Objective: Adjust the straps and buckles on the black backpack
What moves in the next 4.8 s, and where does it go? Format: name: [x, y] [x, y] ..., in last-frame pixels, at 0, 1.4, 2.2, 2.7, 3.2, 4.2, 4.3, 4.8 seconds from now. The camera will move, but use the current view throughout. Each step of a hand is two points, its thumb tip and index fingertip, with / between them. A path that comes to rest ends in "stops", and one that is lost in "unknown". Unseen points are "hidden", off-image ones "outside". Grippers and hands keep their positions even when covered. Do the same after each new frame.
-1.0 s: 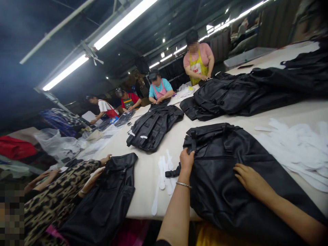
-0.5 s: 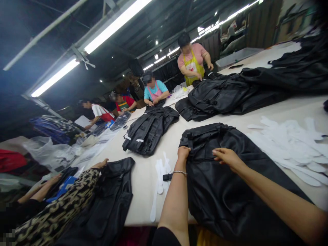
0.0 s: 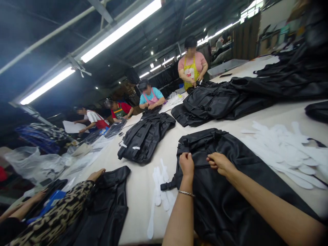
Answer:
black backpack: [223, 188] [228, 186] [230, 184] [229, 183] [225, 179] [225, 178] [225, 175] [224, 173]
left hand: [190, 154]/[190, 154] [196, 137]/[199, 136] [206, 140]/[210, 142] [205, 140]/[207, 141] unknown
right hand: [209, 155]/[207, 157] [236, 178]/[239, 183] [212, 153]/[212, 153] [212, 155]/[210, 159] [220, 158]/[221, 164] [235, 152]/[235, 158] [232, 158]/[233, 165] [230, 157]/[230, 164]

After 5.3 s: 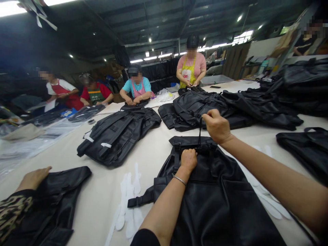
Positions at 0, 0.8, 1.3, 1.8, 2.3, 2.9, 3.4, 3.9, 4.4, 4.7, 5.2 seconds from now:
black backpack: [205, 197] [202, 189] [202, 190] [203, 189] [197, 183] [198, 185] [198, 186] [198, 184] [199, 184] [202, 187] [201, 185]
left hand: [197, 154]/[198, 153] [187, 148]/[189, 139] [187, 154]/[191, 151] [188, 156]/[191, 155] [184, 151]/[189, 149] [183, 147]/[183, 143] [190, 150]/[192, 148] [194, 144]/[196, 143] [198, 150]/[201, 149] [196, 148]/[198, 150] [194, 142]/[195, 143]
right hand: [207, 119]/[204, 120] [193, 146]/[191, 148] [193, 152]/[192, 154] [195, 148]/[192, 147] [187, 147]/[190, 152] [192, 151]/[192, 145] [192, 149]/[195, 148] [194, 155]/[198, 155] [196, 158]/[198, 157] [197, 153]/[194, 148] [199, 149]/[197, 148]

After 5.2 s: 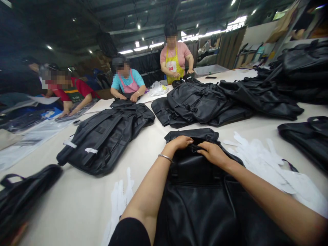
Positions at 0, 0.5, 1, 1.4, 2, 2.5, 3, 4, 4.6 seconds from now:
black backpack: [202, 193] [200, 193] [203, 195] [204, 194] [207, 190] [208, 190] [204, 182] [209, 183] [211, 203]
left hand: [192, 142]/[193, 143] [190, 145]/[189, 142] [188, 144]/[187, 146] [187, 143]/[188, 142] [190, 150]/[193, 146] [174, 151]/[172, 150] [175, 144]/[176, 148] [175, 139]/[172, 143] [164, 148]/[160, 148]
right hand: [198, 151]/[196, 149] [199, 149]/[198, 148] [200, 148]/[197, 142] [195, 145]/[196, 144] [193, 150]/[190, 143] [183, 151]/[180, 146] [186, 144]/[186, 142] [179, 146]/[182, 146] [222, 161]/[220, 153]

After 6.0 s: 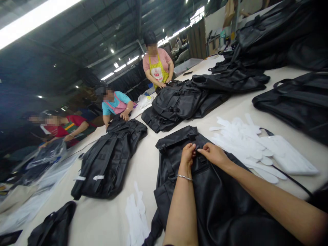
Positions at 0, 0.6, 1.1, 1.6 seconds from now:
left hand: [196, 145]/[195, 149] [194, 137]/[197, 139] [192, 137]/[198, 138] [193, 139]/[198, 139]
right hand: [200, 149]/[204, 149] [201, 161]/[206, 159] [203, 160]/[204, 160] [220, 188]/[220, 190]

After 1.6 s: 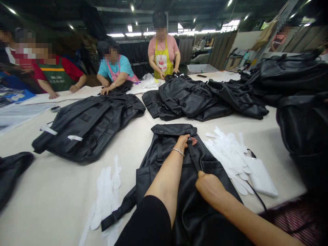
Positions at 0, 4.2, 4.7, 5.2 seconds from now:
black backpack: [182, 181] [181, 184] [192, 183] [192, 186]
right hand: [203, 185]/[201, 186] [156, 190]/[159, 201] [158, 199]/[160, 210] [155, 208]/[157, 228]

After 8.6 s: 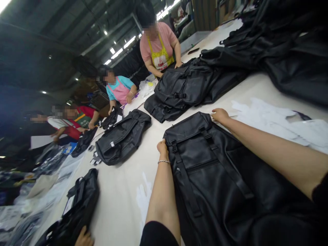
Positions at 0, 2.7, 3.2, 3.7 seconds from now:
black backpack: [215, 174] [219, 184] [225, 184] [219, 180]
left hand: [164, 137]/[166, 139] [305, 172]/[307, 176] [179, 217]/[165, 208] unknown
right hand: [211, 112]/[211, 110] [312, 194]/[287, 190] [282, 189]/[282, 167] [282, 196]/[270, 173]

